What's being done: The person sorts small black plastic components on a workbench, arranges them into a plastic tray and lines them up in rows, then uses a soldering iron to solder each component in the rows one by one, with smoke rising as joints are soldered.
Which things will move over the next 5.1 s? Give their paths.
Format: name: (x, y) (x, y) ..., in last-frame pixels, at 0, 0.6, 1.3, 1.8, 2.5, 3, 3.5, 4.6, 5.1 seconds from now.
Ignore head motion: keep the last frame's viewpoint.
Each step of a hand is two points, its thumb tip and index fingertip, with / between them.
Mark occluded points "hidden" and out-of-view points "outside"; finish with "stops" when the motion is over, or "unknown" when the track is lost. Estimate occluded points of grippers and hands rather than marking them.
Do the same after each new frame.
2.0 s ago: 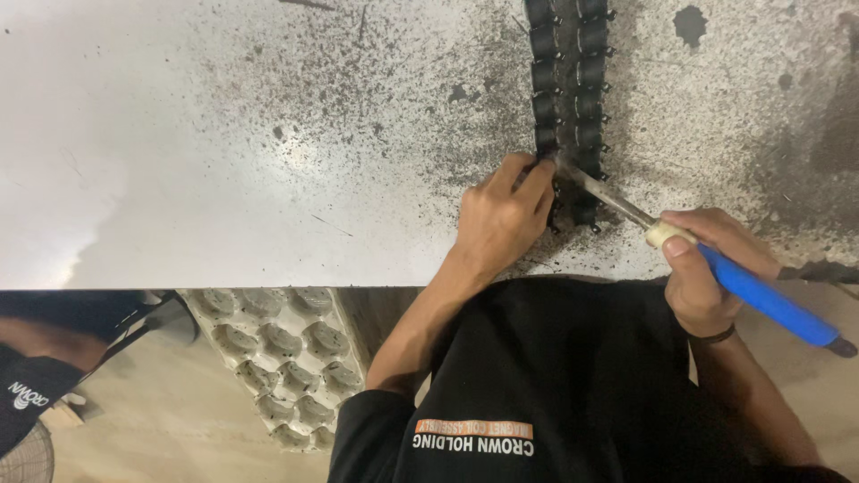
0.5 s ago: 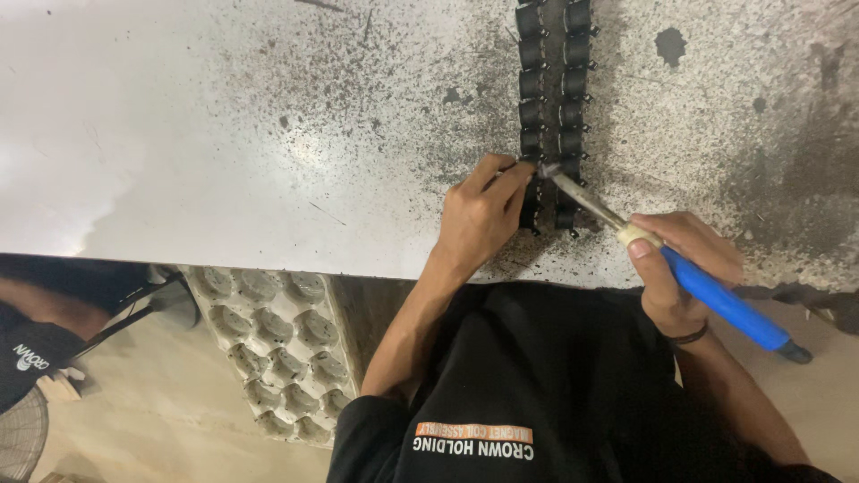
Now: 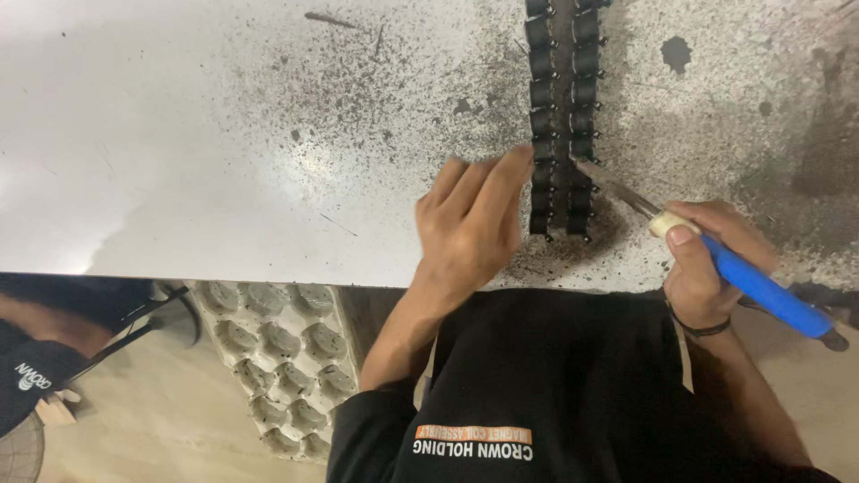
soldering iron with blue handle: (693, 241) (688, 226) (691, 227) (685, 231) (697, 257) (672, 266) (702, 220) (702, 190) (705, 190)
thin solder wire: (534, 154) (555, 145) (555, 147) (553, 146) (538, 165) (556, 171) (518, 133) (554, 118) (555, 115)
left hand: (508, 182)/(521, 160) (539, 162)/(549, 146) (542, 167)/(548, 149) (536, 160)/(547, 147) (526, 180)/(531, 165) (539, 189)/(546, 171) (496, 161)/(508, 138) (541, 130)/(550, 117) (541, 133)/(550, 117)
right hand: (683, 230)/(676, 211) (679, 215)/(669, 196) (679, 210)/(671, 193) (678, 213)/(675, 192) (692, 242)/(683, 220) (655, 256)/(655, 229) (696, 208)/(694, 193) (688, 173)/(675, 162) (689, 180)/(678, 163)

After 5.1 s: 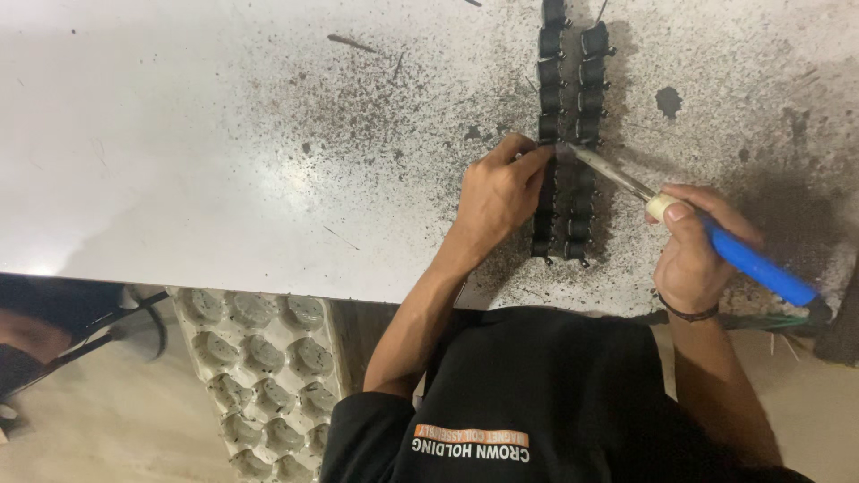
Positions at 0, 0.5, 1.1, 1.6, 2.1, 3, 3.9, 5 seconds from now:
soldering iron with blue handle: (689, 224) (676, 225) (681, 202) (680, 194) (681, 187) (681, 188) (679, 164) (679, 152)
thin solder wire: (554, 148) (553, 143) (551, 81) (560, 114) (558, 116) (555, 114) (549, 84) (553, 84)
left hand: (540, 163)/(549, 149) (542, 159)/(547, 148) (512, 122)/(532, 100) (542, 124)/(556, 116) (543, 130)/(552, 118) (542, 125)/(549, 119) (522, 101)/(547, 77) (542, 94)/(547, 89)
right hand: (675, 214)/(665, 198) (667, 212)/(657, 198) (668, 190)/(664, 171) (666, 182)/(659, 164) (673, 172)/(665, 156) (665, 171)/(659, 154) (664, 147)/(660, 127) (667, 136)/(657, 119)

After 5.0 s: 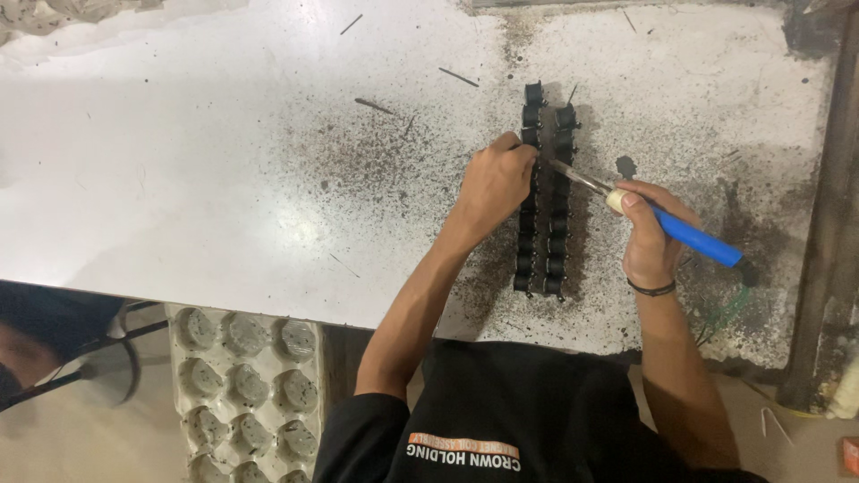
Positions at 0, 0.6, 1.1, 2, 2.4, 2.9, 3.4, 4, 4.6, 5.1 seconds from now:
soldering iron with blue handle: (642, 212) (639, 215) (637, 210) (641, 190) (643, 187) (639, 188) (640, 189) (651, 186) (642, 167) (638, 164)
thin solder wire: (537, 152) (537, 154) (537, 147) (535, 131) (535, 125) (536, 128) (536, 128) (536, 123) (534, 104) (537, 101)
left hand: (528, 159)/(532, 156) (525, 160)/(532, 158) (526, 155)/(531, 150) (518, 142)/(528, 131) (526, 133)/(531, 131) (528, 135)/(531, 134) (528, 133)/(531, 133) (528, 130)/(529, 130) (519, 113)/(533, 98) (530, 114)/(533, 110)
right hand: (631, 198)/(623, 184) (629, 203)/(622, 189) (624, 201)/(619, 183) (625, 178)/(624, 160) (631, 171)/(623, 159) (628, 172)/(623, 161) (631, 174)/(624, 162) (640, 173)/(636, 156) (630, 154)/(625, 142) (624, 153)/(619, 139)

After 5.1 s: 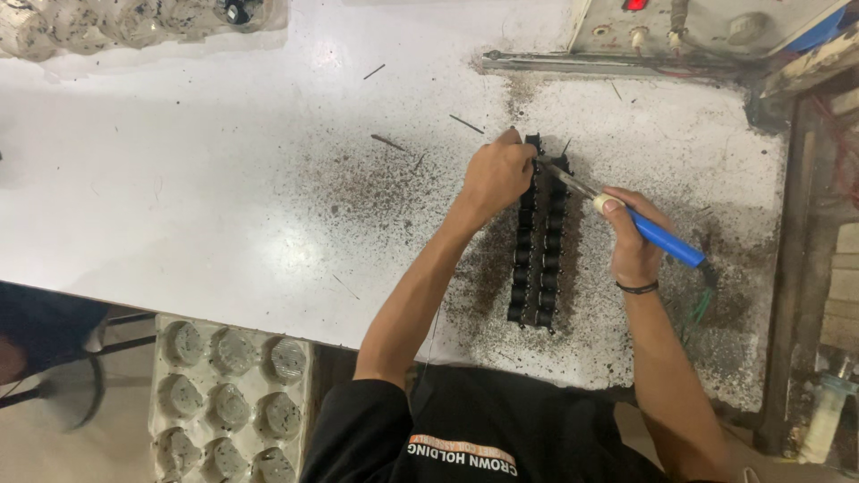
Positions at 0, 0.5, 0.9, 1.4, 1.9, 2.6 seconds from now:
soldering iron with blue handle: (623, 213) (622, 214) (624, 214) (624, 212) (649, 209) (628, 185)
left hand: (527, 163)/(530, 159) (527, 158)/(531, 156) (526, 155)/(528, 159) (528, 158)/(530, 158) (532, 154)/(529, 155) (515, 143)/(527, 139)
right hand: (611, 202)/(606, 190) (612, 200)/(607, 189) (613, 199)/(609, 188) (613, 198)/(609, 187) (634, 193)/(630, 177) (614, 174)/(610, 164)

